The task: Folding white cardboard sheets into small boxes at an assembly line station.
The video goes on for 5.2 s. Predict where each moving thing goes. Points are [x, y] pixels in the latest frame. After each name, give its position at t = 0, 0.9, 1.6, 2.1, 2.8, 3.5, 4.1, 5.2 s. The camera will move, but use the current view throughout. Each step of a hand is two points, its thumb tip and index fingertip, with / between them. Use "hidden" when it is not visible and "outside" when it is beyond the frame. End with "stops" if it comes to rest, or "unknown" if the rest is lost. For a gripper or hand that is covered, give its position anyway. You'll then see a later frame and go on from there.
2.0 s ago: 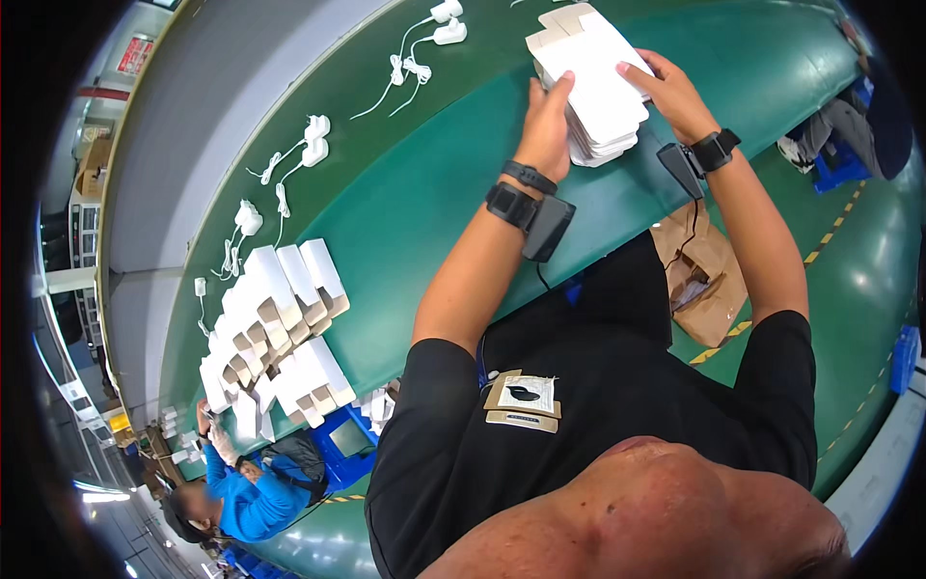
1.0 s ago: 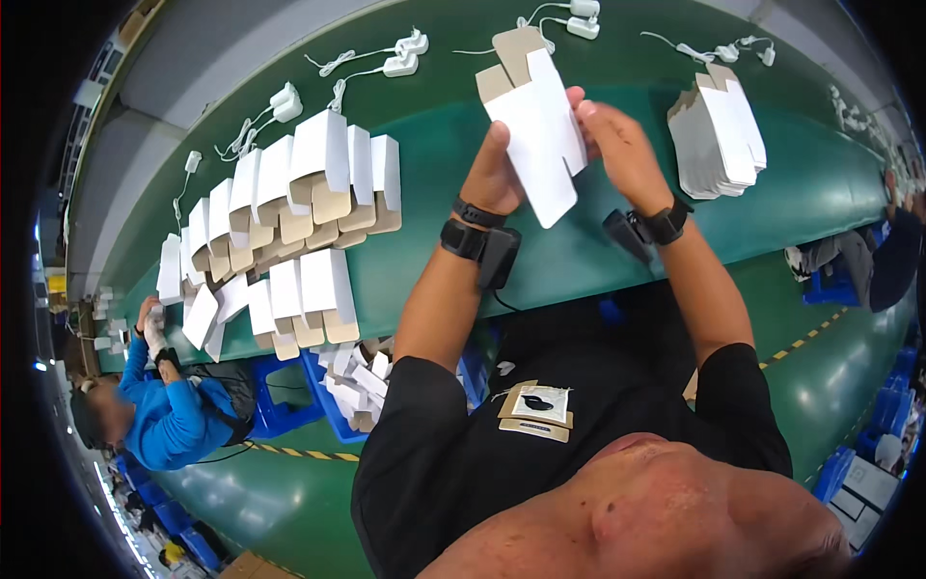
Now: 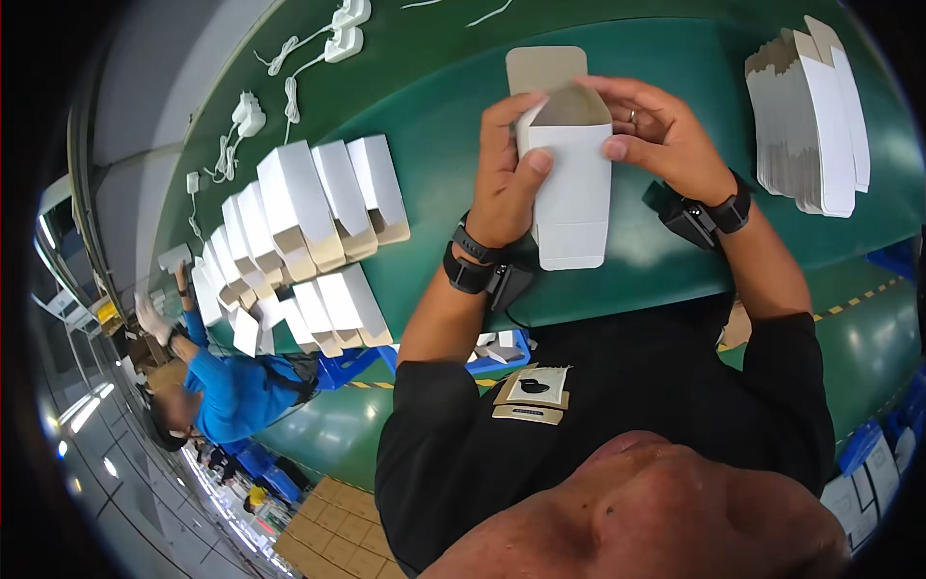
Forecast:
white cardboard box: [567, 166] [580, 183] [594, 195] [585, 188] [483, 72] [279, 122] stops
white cardboard box: hidden hidden hidden hidden [847, 138] [833, 97] [559, 160] [578, 215]
left hand: [551, 155]/[529, 92] [559, 166]/[532, 120] [597, 197]/[554, 129] [574, 172]/[559, 135] [429, 105]/[496, 65] [541, 90]/[586, 93] [529, 151]/[582, 78] [593, 153]/[548, 90]
right hand: [607, 143]/[581, 82] [615, 159]/[608, 124] [618, 159]/[603, 145] [608, 164]/[583, 140] [724, 81]/[712, 24] [836, 146]/[840, 122] [607, 215]/[601, 175] [644, 138]/[626, 74]

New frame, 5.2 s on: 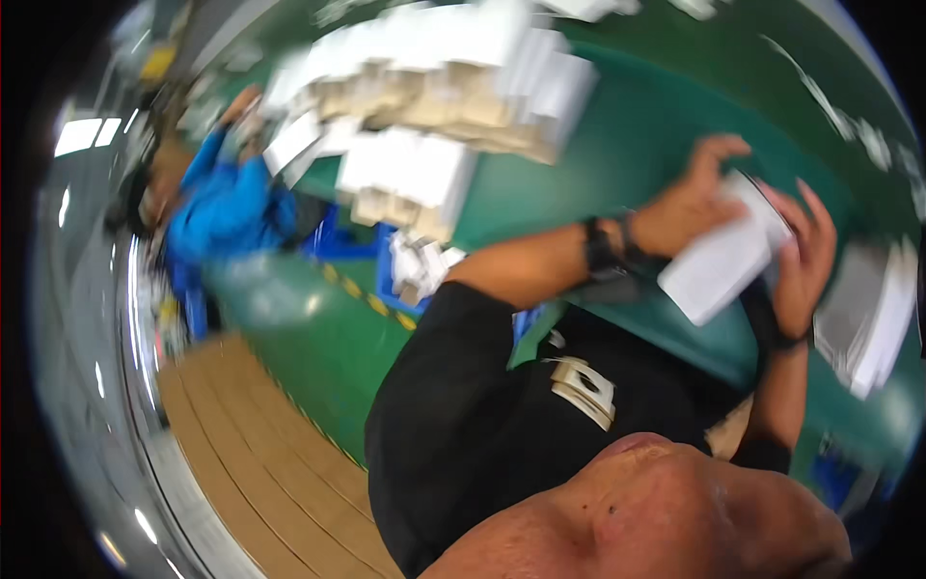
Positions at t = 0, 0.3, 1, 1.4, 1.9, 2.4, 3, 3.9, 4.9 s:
white cardboard box: [726, 249] [757, 263] [755, 258] [731, 72] outside stops
white cardboard box: hidden hidden [892, 335] [892, 329] [887, 338] [782, 246] [740, 228] [769, 254] [703, 64]
left hand: [739, 215]/[735, 146] [737, 249]/[752, 183] [733, 193]/[741, 165] [685, 55]/[671, 45] [785, 235]/[788, 239] [773, 261]/[808, 217] [764, 231]/[761, 126] [732, 246]/[742, 166] [643, 19]/[657, 19]
right hand: [786, 234]/[799, 184] [765, 228]/[765, 206] [769, 226]/[766, 194] [872, 328]/[903, 329] [896, 350]/[899, 338] [820, 247]/[825, 216] [791, 212]/[798, 178] [766, 222]/[761, 204] [852, 311]/[889, 294]

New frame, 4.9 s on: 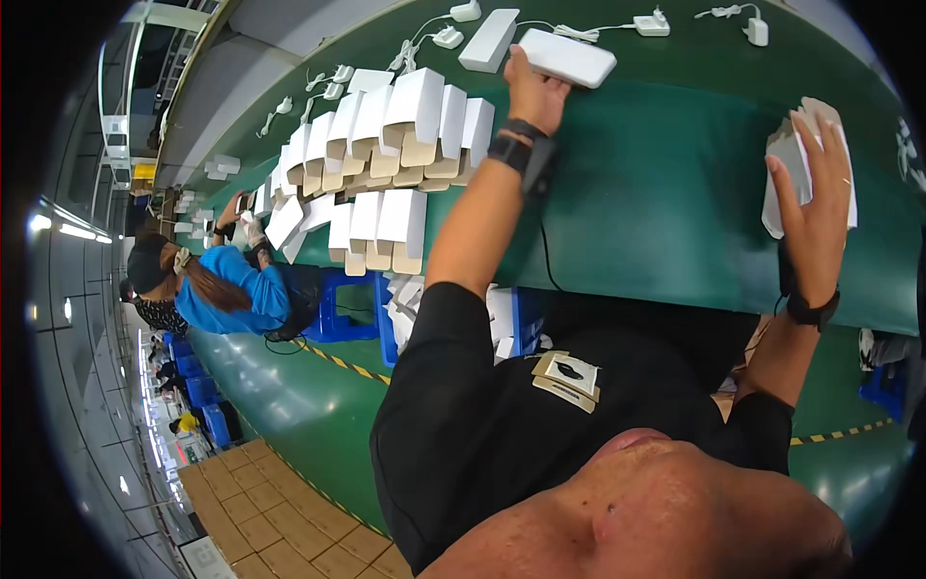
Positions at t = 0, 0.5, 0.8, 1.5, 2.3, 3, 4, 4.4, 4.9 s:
white cardboard box: [567, 58] [431, 160] [431, 160] [431, 160] [431, 160] [431, 160] [431, 160] [431, 160] hidden
white cardboard box: [831, 152] [838, 159] [848, 136] [609, 218] [639, 245] [623, 238] [619, 234] [625, 234] [591, 263]
left hand: [519, 49]/[534, 45] [677, 195]/[674, 185] [659, 208]/[650, 185] [649, 226]/[577, 156] [659, 253]/[655, 184] [641, 232]/[599, 164] [631, 200]/[615, 161] [629, 198]/[619, 177] [602, 218]/[593, 199]
right hand: [779, 156]/[798, 115] [829, 189]/[839, 169] [866, 182]/[865, 163] [645, 245]/[637, 214] [663, 174]/[658, 155] [673, 189]/[647, 148] [653, 187]/[637, 167] [652, 172]/[638, 155] [630, 208]/[625, 172]

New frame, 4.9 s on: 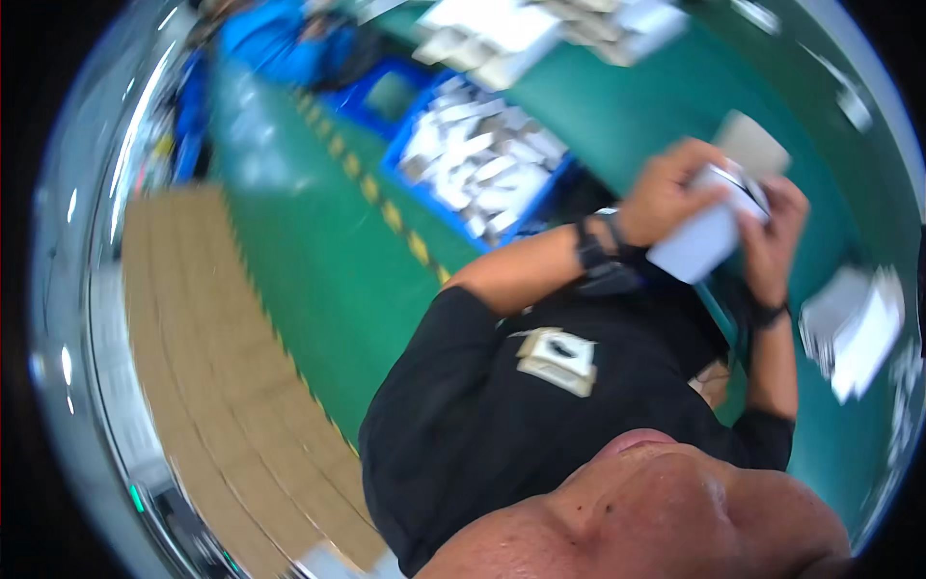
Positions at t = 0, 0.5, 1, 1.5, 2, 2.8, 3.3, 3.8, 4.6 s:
white cardboard box: [712, 217] [818, 242] [817, 180] [810, 229] [811, 218] [750, 10] [825, 54] stops
white cardboard box: hidden hidden hidden hidden [868, 360] [868, 360] [877, 371] [877, 371] [817, 369]
left hand: [733, 195]/[736, 175] [765, 195]/[770, 187] [768, 188]/[765, 159] [748, 237]/[757, 172] [752, 220]/[763, 181] [733, 25]/[744, 32] [790, 85]/[794, 87] [830, 302]/[835, 307] [789, 290]/[798, 271]
right hand: [749, 213]/[767, 186] [781, 220]/[784, 200] [777, 212]/[788, 187] [771, 220]/[768, 205] [770, 225]/[771, 205] [862, 293]/[894, 280] [849, 369]/[855, 372] [844, 361]/[843, 365] [833, 405]/[846, 395]

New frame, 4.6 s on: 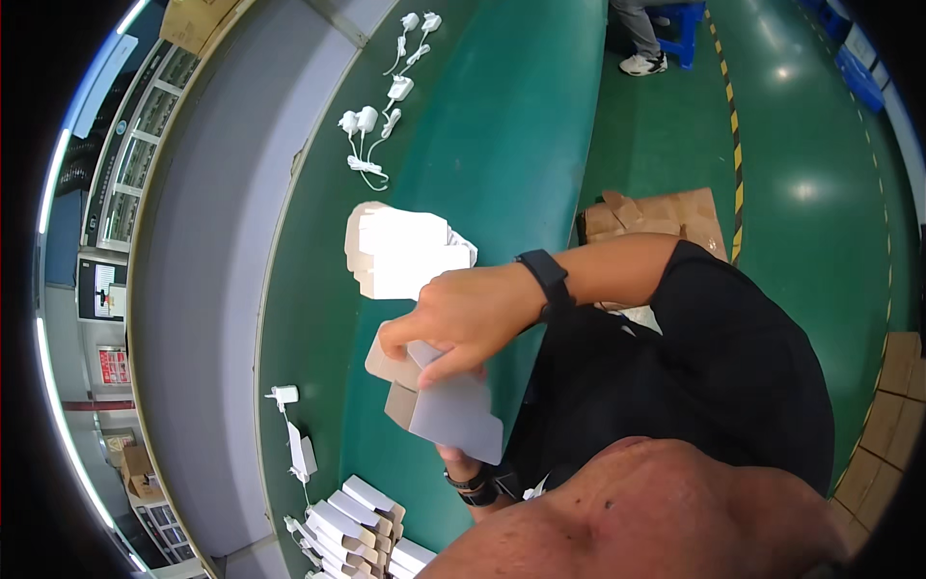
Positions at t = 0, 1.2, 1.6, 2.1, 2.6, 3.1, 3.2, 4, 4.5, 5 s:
white cardboard box: [441, 398] [459, 465] [417, 486] [373, 417] [307, 454] stops
white cardboard box: hidden hidden [396, 311] [396, 311] [382, 298] [423, 457] [442, 460] [441, 472] [431, 478] [424, 483]
left hand: [434, 443]/[428, 379] [464, 457]/[406, 438] [460, 453]/[426, 431] [353, 428]/[357, 417] [401, 409]/[384, 382] [439, 478]/[428, 406] [454, 482]/[442, 407] [447, 451]/[409, 433] [486, 449]/[421, 437] [471, 454]/[437, 436]
right hand: [432, 387]/[418, 359] [440, 444]/[432, 441] [444, 431]/[437, 431] [441, 296]/[410, 271] [428, 305]/[416, 292] [450, 441]/[423, 417] [444, 430]/[429, 404] [445, 430]/[436, 426] [452, 429]/[442, 429] [458, 433]/[453, 431]

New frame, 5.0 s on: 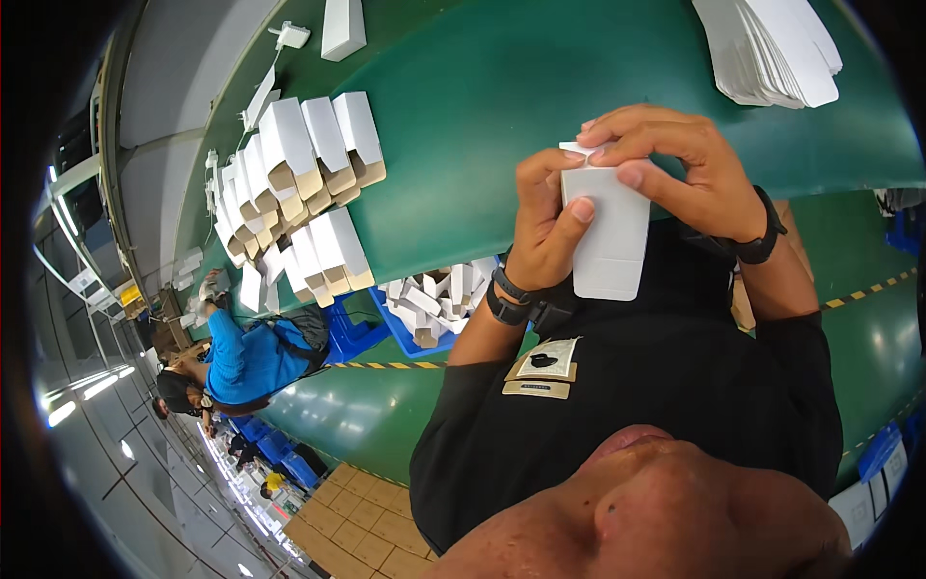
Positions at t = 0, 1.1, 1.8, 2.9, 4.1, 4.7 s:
white cardboard box: [608, 224] outside stops
white cardboard box: [793, 43] [782, 6] [731, 30] [621, 201] [525, 114] outside
white cardboard box: hidden hidden [799, 35] [799, 35] [799, 35] [801, 4]
left hand: [592, 213]/[570, 145] [621, 83]/[643, 81] [632, 96]/[687, 59] [625, 201]/[581, 101] [497, 76]/[480, 58] [437, 22]/[424, 11]
right hand: [624, 177]/[611, 165] [819, 96]/[819, 82] [807, 178]/[822, 175] [676, 185]/[663, 170] [730, 101]/[729, 45] [840, 91]/[833, 61]

